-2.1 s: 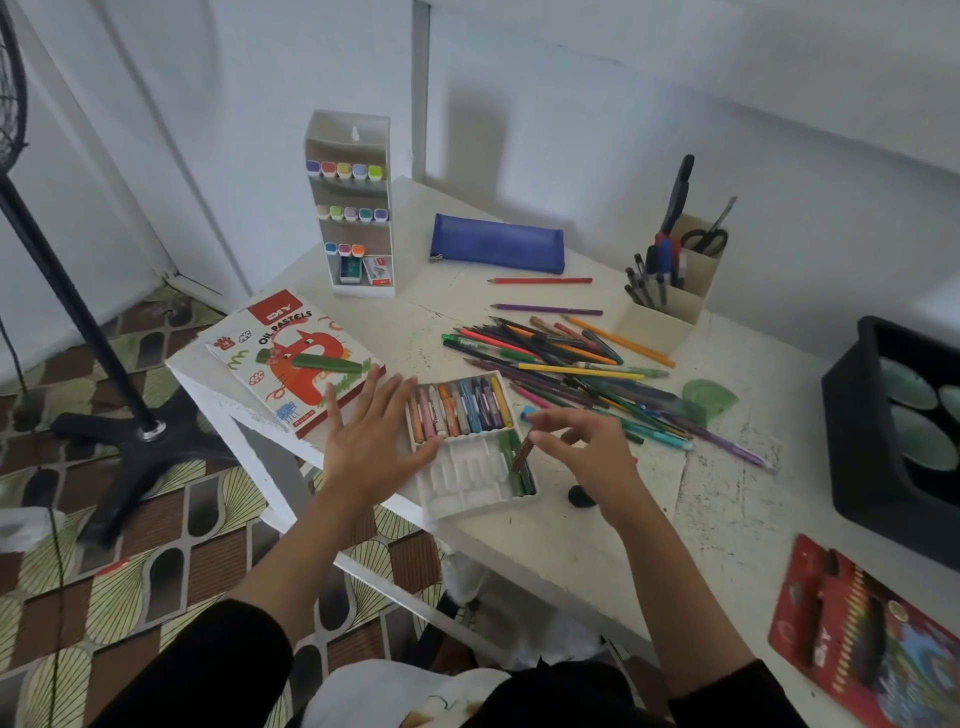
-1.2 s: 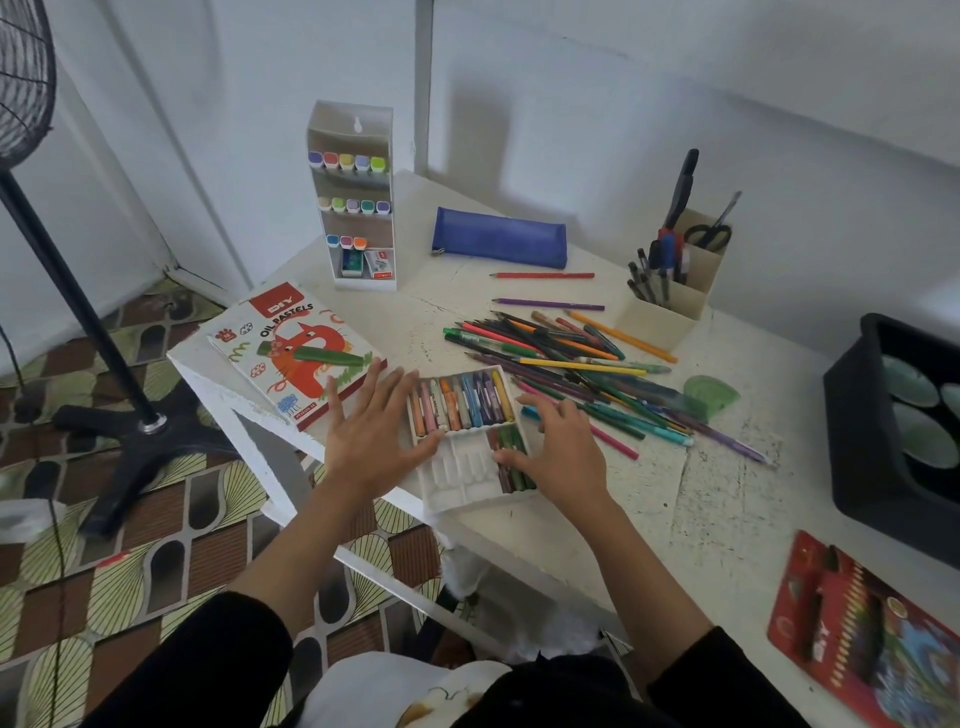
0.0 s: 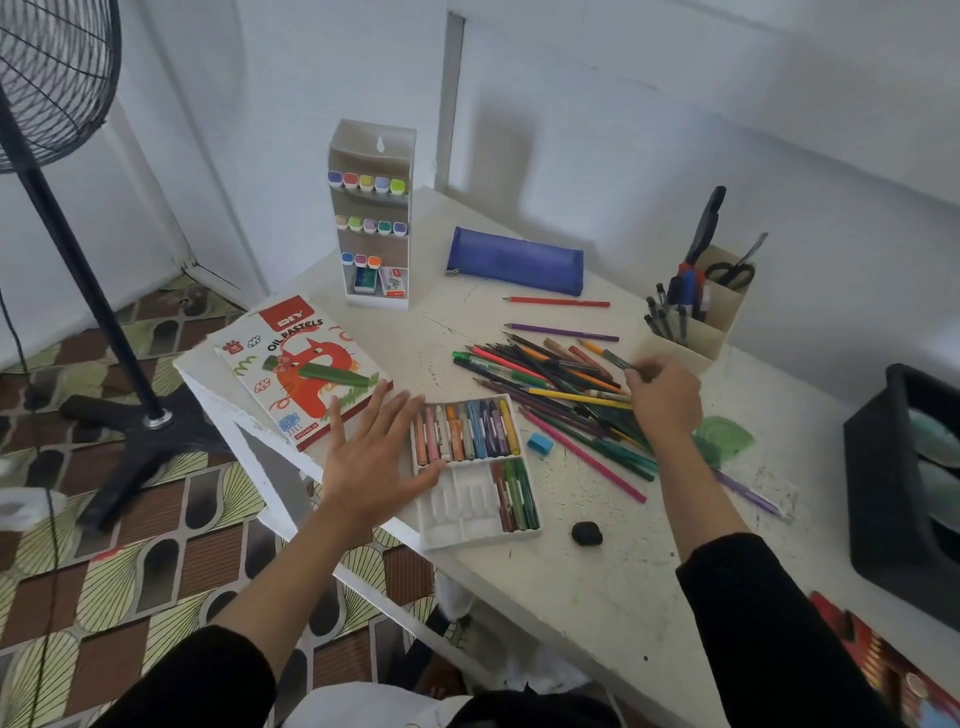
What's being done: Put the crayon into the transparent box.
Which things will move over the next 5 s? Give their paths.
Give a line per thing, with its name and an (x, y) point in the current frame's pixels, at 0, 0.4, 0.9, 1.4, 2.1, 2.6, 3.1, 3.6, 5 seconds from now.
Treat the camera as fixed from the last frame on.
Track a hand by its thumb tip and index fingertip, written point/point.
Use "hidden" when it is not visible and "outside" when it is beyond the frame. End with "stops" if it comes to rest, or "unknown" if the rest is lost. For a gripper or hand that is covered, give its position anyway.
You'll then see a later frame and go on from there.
dark teal crayon: (619, 362) (584, 433) (502, 500) (490, 497) stops
dark gray crayon: hidden hidden hidden hidden (599, 362) (602, 373) (549, 458) (478, 492) (481, 501)
right hand: (634, 366)/(637, 364) (587, 435)/(592, 418) (498, 478)/(488, 456) (483, 479)/(499, 421) (594, 364)/(587, 356) (591, 368)/(592, 364) (532, 458)/(538, 450) (471, 500)/(475, 464) (525, 443)/(514, 422)

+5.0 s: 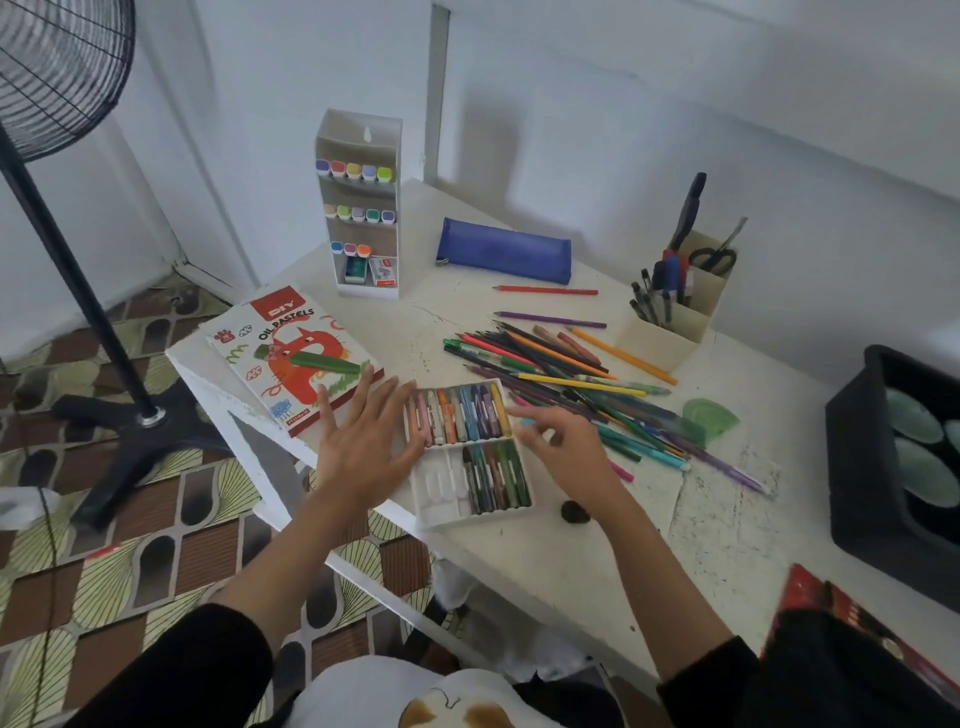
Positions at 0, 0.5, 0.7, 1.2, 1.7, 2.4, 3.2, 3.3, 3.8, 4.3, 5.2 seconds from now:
red crayon: (579, 348) (583, 337) (585, 337) (557, 394) (478, 478) (460, 481) (467, 488) stops
tan crayon: (552, 339) (552, 339) (552, 339) (552, 339) (552, 339) (552, 339) (552, 339) (552, 339) (552, 336) (493, 435) (566, 480)
right hand: (513, 424)/(503, 404) (586, 344)/(590, 355) (583, 351)/(586, 356) (566, 387)/(577, 372) (473, 450)/(469, 434) (452, 456)/(467, 441) (546, 366)/(541, 368) (572, 347)/(567, 346) (566, 336)/(565, 338) (482, 420)/(481, 405) (598, 401)/(585, 388)

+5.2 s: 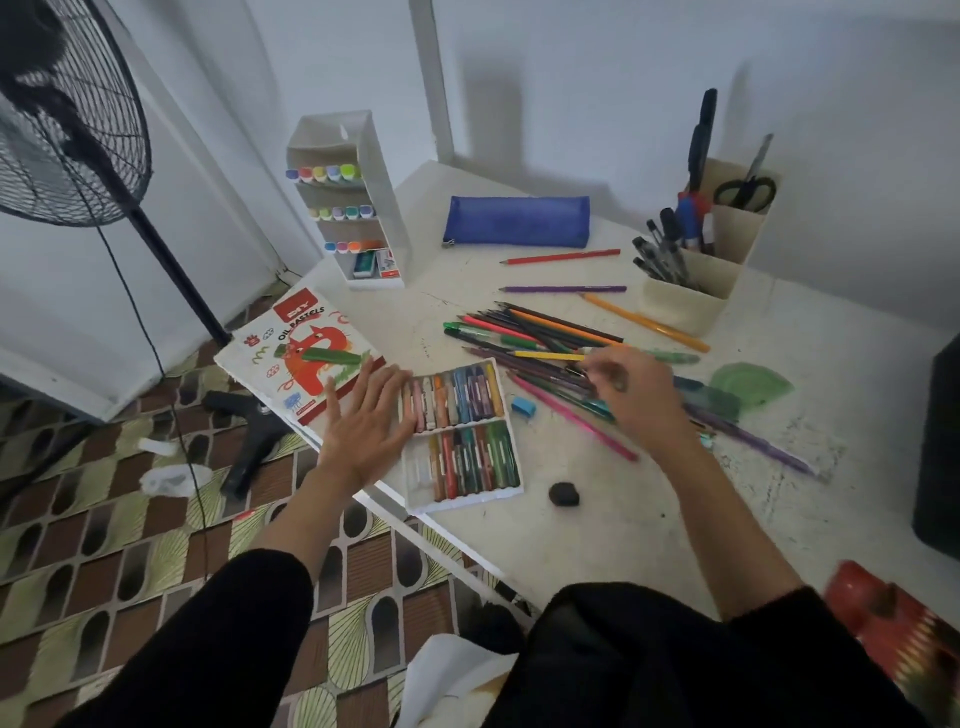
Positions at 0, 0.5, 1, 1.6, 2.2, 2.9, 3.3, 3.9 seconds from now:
blue crayon: hidden hidden hidden (674, 390) (643, 368) (455, 465) (453, 476) (453, 483)
clear plastic crayon tray: (459, 434) (480, 433) stops
translucent green ruler: (687, 393) (666, 384) (706, 367) (710, 371) (711, 380) stops
green protractor: (749, 386) (770, 384) (816, 382) (807, 393) stops
left hand: (416, 410)/(404, 367) (434, 403)/(415, 381) (431, 405)/(419, 384) (424, 400)/(414, 385) stops
right hand: (593, 376)/(578, 363) (672, 407)/(687, 385) (724, 385)/(744, 368) (666, 385)/(679, 380) (629, 375)/(648, 349) (453, 452)/(426, 402) (445, 466)/(437, 404) (526, 406)/(516, 386)

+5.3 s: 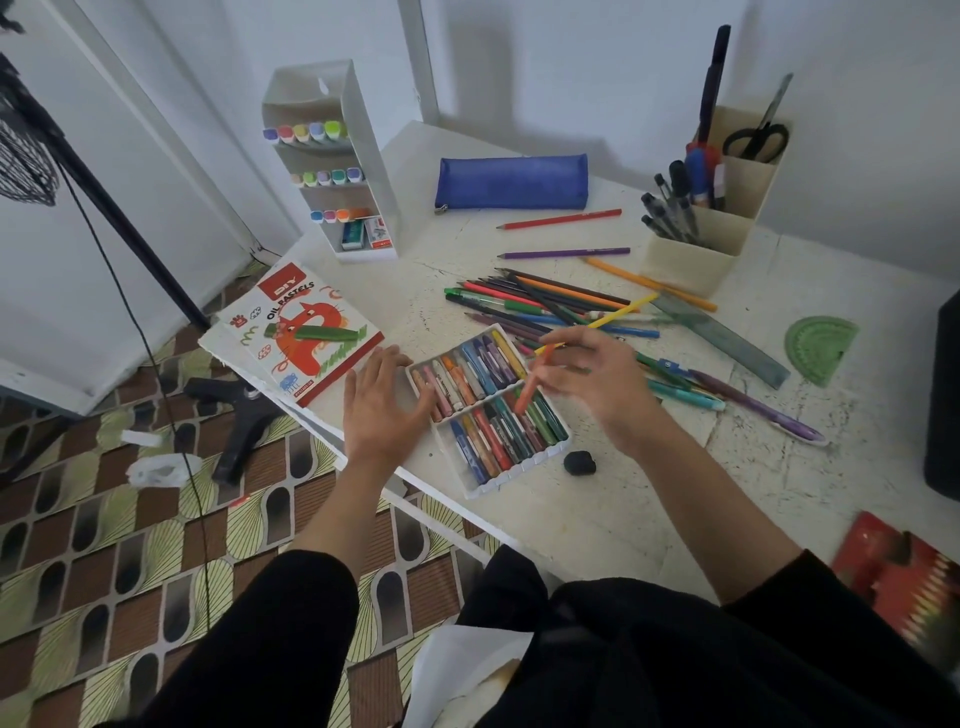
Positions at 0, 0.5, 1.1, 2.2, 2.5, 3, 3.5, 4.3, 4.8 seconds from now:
orange crayon: (533, 381) (457, 458) (462, 461) (424, 434) (414, 427) (414, 427) hidden hidden hidden
clear plastic crayon tray: (487, 407) (487, 407) (487, 407) (467, 395) (453, 376) stops
red and white oil pastels carton: (294, 333) (294, 333) (294, 333) (294, 333) (294, 333) (284, 338) (196, 298) outside outside
left hand: (430, 378)/(412, 366) (413, 373)/(410, 365) (404, 373)/(411, 365) (418, 373)/(405, 364) (374, 364)/(357, 348) (267, 365)/(235, 357) (163, 309)/(151, 309) outside outside
right hand: (537, 376)/(540, 345) (444, 439)/(444, 399) (449, 443)/(449, 403) (521, 406)/(523, 401) (520, 385)/(516, 384) (360, 331)/(359, 304) (227, 312)/(240, 250) outside outside

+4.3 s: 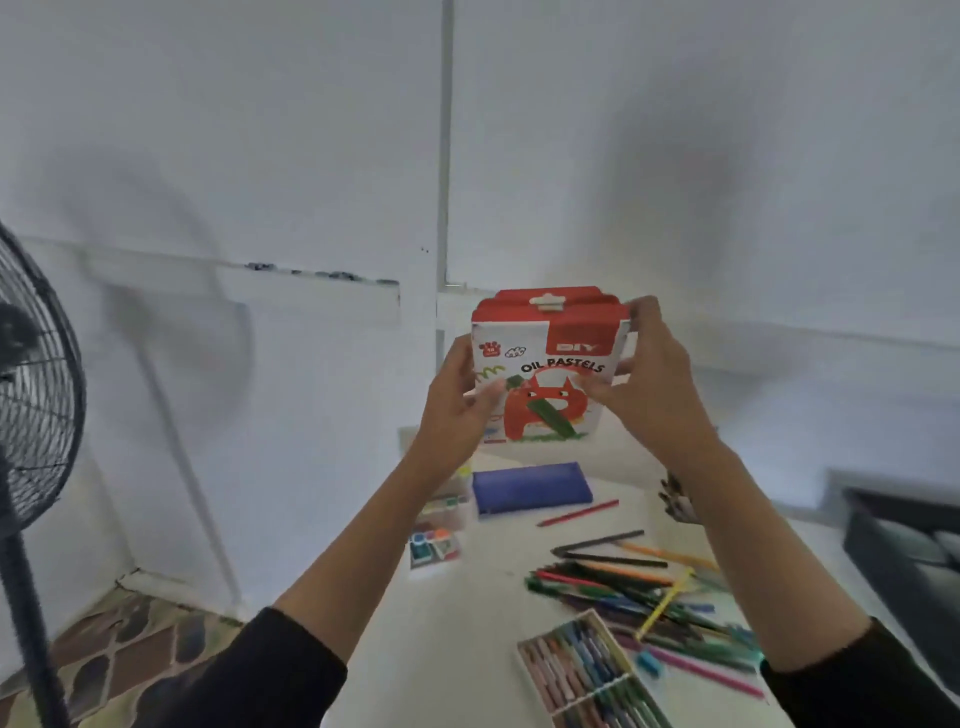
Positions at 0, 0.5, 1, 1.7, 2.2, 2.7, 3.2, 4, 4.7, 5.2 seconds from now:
clear plastic crayon tray: (591, 686) (591, 686) (591, 686) (591, 686) (591, 686) (599, 710) (540, 686) (537, 658) (538, 667) (528, 666)
red and white oil pastels carton: (546, 368) (637, 374) (636, 384) (596, 452) (500, 599) (399, 683) (364, 717) (391, 719) (396, 727) (397, 727)
left hand: (504, 374)/(494, 338) (592, 359)/(592, 322) (655, 359)/(625, 293) (639, 496)/(613, 385) (518, 664)/(539, 550) outside/(442, 612) outside/(410, 631) outside/(459, 665) outside/(452, 666) outside/(456, 663)
right hand: (565, 363)/(607, 318) (692, 335)/(687, 320) (673, 339)/(662, 313) (656, 397)/(662, 375) (617, 556)/(590, 525) (617, 656)/(520, 671) (587, 690)/(483, 636) (580, 691)/(500, 598) (577, 702)/(499, 609) (551, 708)/(496, 608)

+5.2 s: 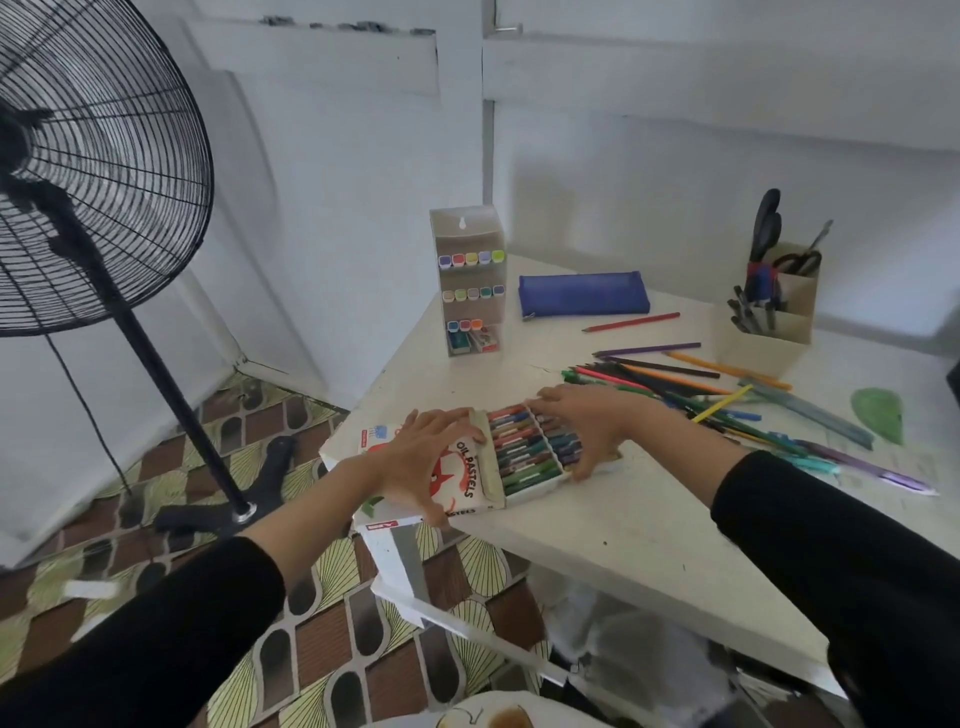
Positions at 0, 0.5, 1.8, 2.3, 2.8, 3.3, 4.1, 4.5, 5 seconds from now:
clear plastic crayon tray: (547, 441) (527, 436) hidden hidden hidden hidden hidden hidden hidden
red and white oil pastels carton: (423, 470) (426, 467) (516, 384) (511, 383) (510, 382) (512, 383) (476, 444) stops
left hand: (454, 518)/(481, 433) (470, 505)/(480, 420) (560, 372)/(499, 319) (492, 324)/(482, 294) (488, 334)/(487, 307) (488, 342)/(489, 323) (487, 482)/(500, 385) (505, 422)/(513, 393) (562, 357)/(575, 336)
right hand: (565, 475)/(524, 396) (551, 470)/(547, 380) (532, 355)/(530, 311) (535, 329)/(537, 323) (544, 327)/(551, 323) (543, 353)/(552, 345) (544, 453)/(544, 446) (549, 456)/(540, 447) (637, 373)/(617, 370)

